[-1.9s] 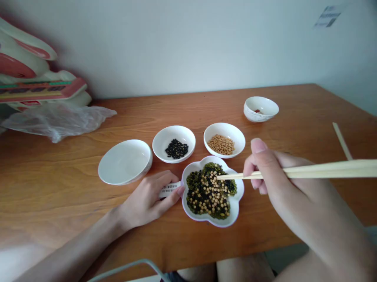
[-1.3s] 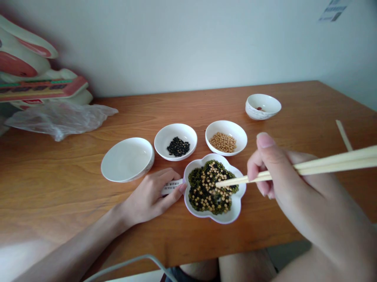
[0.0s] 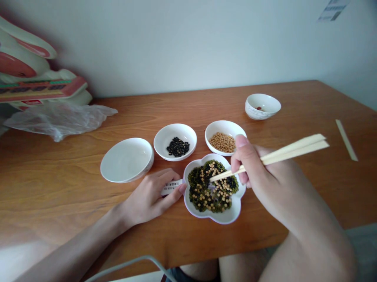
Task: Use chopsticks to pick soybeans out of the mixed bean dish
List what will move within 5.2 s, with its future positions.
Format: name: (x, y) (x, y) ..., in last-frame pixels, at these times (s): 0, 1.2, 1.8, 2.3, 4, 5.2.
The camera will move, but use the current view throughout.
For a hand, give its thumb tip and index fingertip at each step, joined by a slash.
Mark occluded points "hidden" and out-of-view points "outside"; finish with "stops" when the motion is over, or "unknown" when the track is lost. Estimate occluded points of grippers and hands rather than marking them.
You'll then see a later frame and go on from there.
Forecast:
pair of wooden chopsticks: (264, 161) (273, 162) (267, 159) (241, 172) hidden (274, 155)
right hand: (236, 141)/(241, 175) (241, 141)/(240, 169) (238, 140)/(241, 174) (212, 159)/(219, 188) unknown

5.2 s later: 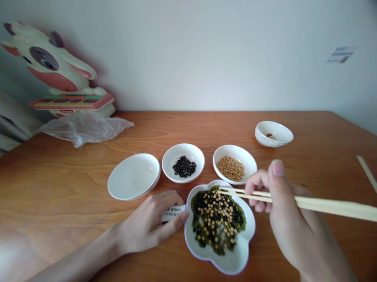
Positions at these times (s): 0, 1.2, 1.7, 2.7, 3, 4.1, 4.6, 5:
pair of wooden chopsticks: (290, 201) (301, 190) (296, 207) (287, 198) (287, 198) (287, 198) (289, 198) (290, 198)
right hand: (272, 170)/(250, 201) outside/(299, 190) (315, 170)/(271, 206) (269, 167)/(250, 200) (266, 167)/(247, 200) (266, 166)/(246, 198) (268, 167)/(248, 200) (269, 166)/(250, 199)

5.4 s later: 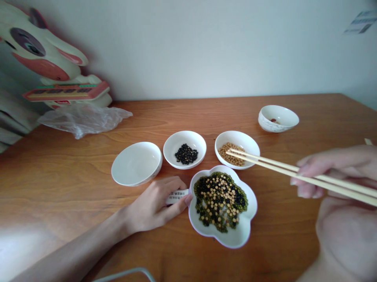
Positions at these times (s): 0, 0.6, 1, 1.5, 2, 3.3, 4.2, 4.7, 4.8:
pair of wooden chopsticks: (297, 181) (300, 188) (292, 183) (292, 181) (293, 182) (293, 181) (291, 181) stops

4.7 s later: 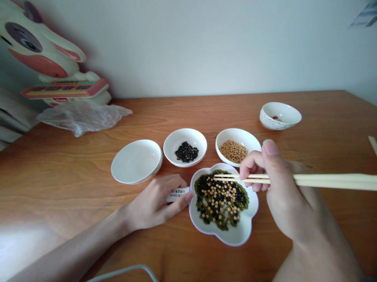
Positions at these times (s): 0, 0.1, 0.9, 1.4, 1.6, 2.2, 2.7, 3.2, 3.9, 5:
pair of wooden chopsticks: (292, 179) (291, 179) (296, 183) (295, 179) (294, 179) (296, 180) (303, 169) (301, 182) (295, 177) (298, 182)
right hand: (263, 145)/(246, 184) (262, 145)/(245, 185) (279, 147)/(256, 185) (268, 149)/(251, 183) (270, 149)/(251, 184) (278, 147)/(254, 184) outside/(303, 169) (288, 146)/(259, 182) (268, 146)/(252, 180) (286, 147)/(258, 181)

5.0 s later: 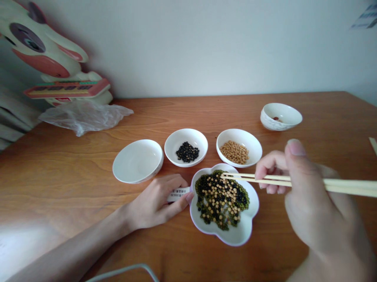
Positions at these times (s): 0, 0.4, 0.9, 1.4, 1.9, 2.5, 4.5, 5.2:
pair of wooden chopsticks: (302, 183) (302, 170) (304, 184) (294, 179) (296, 178) (302, 170) (298, 166) (296, 183)
right hand: (289, 147)/(261, 182) outside/(299, 170) (291, 149)/(260, 184) (263, 149)/(249, 181) (268, 148)/(252, 180) outside/(298, 167) outside/(293, 165) (271, 149)/(252, 185)

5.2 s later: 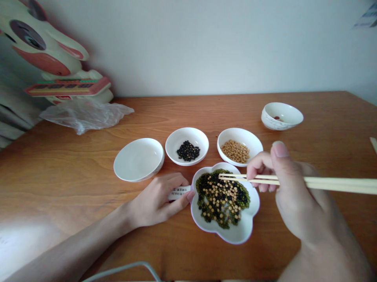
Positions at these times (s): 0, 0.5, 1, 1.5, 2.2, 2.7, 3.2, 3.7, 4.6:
pair of wooden chopsticks: (297, 182) (297, 179) (300, 181) (299, 178) (287, 180) (281, 177) (300, 172) (297, 188) (284, 181)
right hand: (273, 148)/(253, 184) (275, 147)/(254, 181) (283, 147)/(258, 183) (277, 146)/(257, 181) (263, 147)/(244, 186) (252, 149)/(241, 183) outside/(293, 168) (318, 146)/(266, 189) (252, 152)/(242, 187)

